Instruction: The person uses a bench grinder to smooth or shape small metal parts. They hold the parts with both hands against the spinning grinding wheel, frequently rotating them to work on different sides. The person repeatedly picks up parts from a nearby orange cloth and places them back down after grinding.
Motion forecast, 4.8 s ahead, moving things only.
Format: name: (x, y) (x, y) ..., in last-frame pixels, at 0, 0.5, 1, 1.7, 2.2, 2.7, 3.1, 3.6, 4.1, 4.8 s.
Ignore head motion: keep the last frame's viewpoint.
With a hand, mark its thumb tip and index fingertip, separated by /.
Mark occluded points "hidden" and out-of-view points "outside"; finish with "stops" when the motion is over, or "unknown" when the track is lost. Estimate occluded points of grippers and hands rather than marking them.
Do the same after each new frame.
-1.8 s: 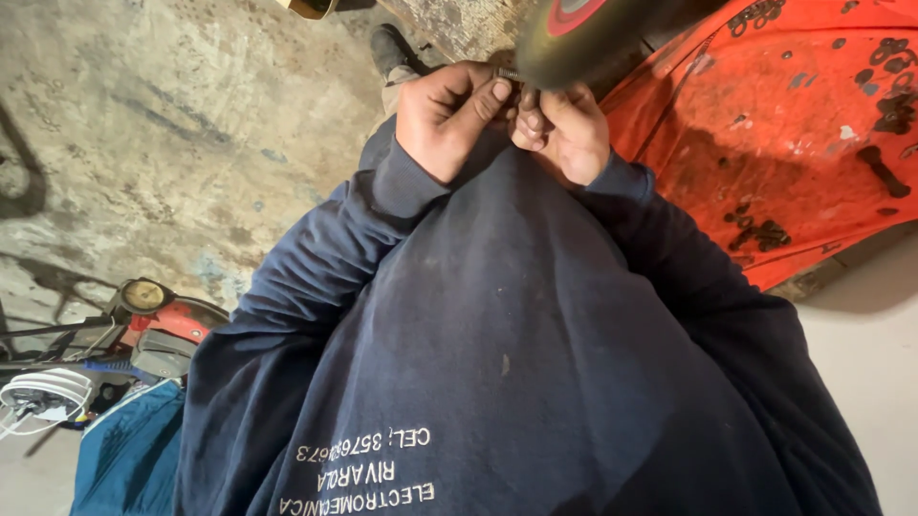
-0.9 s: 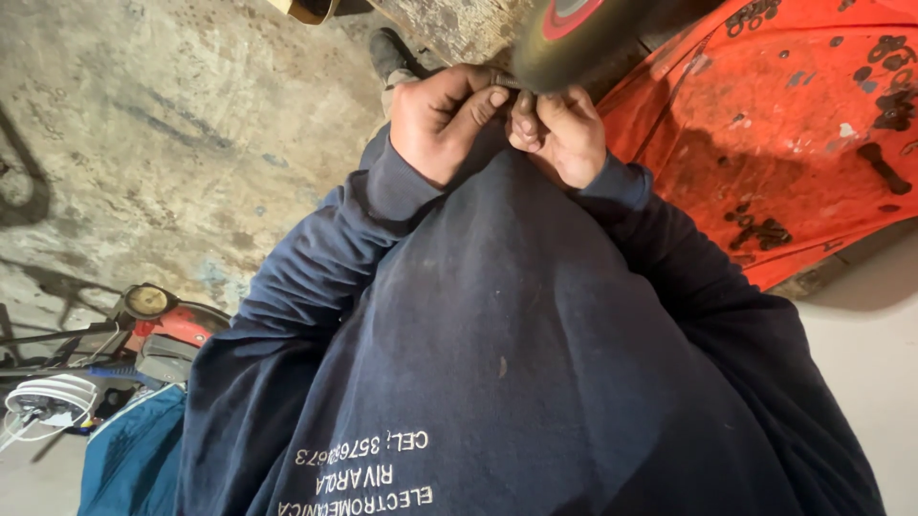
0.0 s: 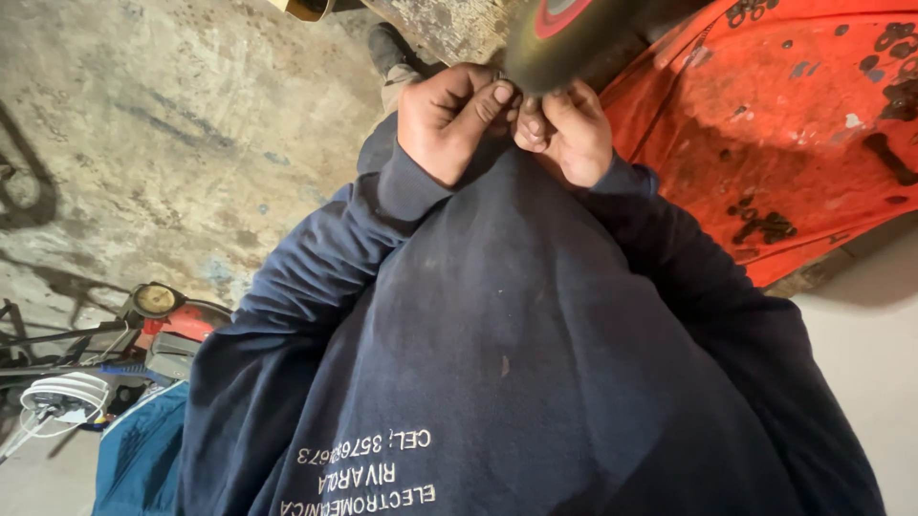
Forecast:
small metal bolt: (514, 85) (511, 86) (509, 86) (513, 82) (514, 89) (514, 84) (517, 91) (520, 102) (624, 51) hidden
left hand: (504, 89)/(506, 97) (499, 94)/(503, 80) (504, 95)/(503, 91) (507, 95)/(506, 101) (499, 94)/(502, 80) (510, 85)/(510, 83) (512, 90)/(513, 85) (510, 106)/(511, 98) (508, 135)/(520, 86) (459, 138)/(457, 161)
right hand: (560, 86)/(536, 103) (549, 93)/(529, 115) (555, 91)/(533, 113) (555, 93)/(535, 116) (544, 98)/(520, 121) (512, 106)/(500, 118) (511, 111)/(506, 127) (515, 118)/(510, 135) (612, 65)/(635, 75) outside

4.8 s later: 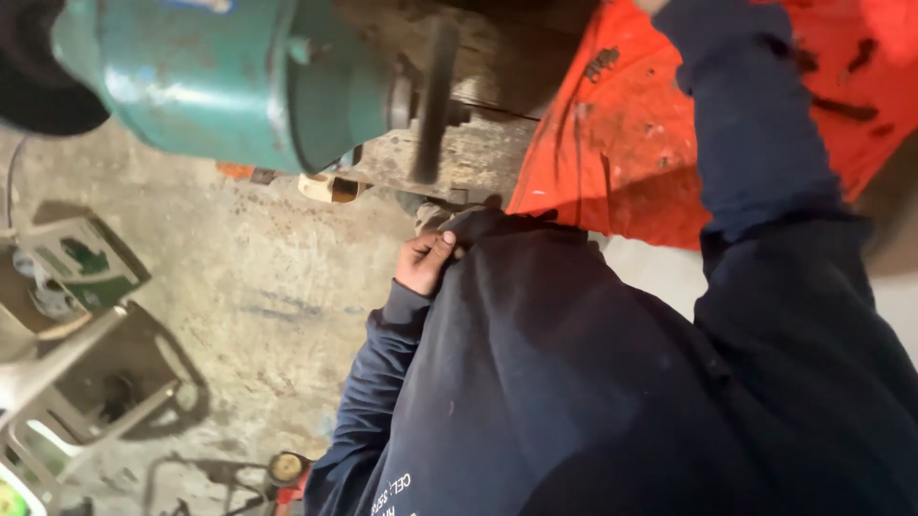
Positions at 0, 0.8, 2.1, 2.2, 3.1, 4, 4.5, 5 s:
small metal washer: hidden (557, 60) (476, 199) (470, 199) (460, 199) (464, 190) (458, 196) (467, 186)
left hand: (449, 238)/(458, 253) (482, 244)/(485, 229) (472, 211)/(470, 201) (465, 210)/(468, 199) (456, 209)/(460, 208) (457, 203)/(460, 203) (454, 215)/(448, 198) (455, 193)/(457, 194)
right hand: (596, 28)/(608, 22) (573, 66)/(567, 52) (486, 199)/(486, 200) (478, 207)/(478, 203) (471, 196)/(467, 196) (479, 189)/(477, 187) (474, 190)/(478, 199) (478, 176)/(476, 178)

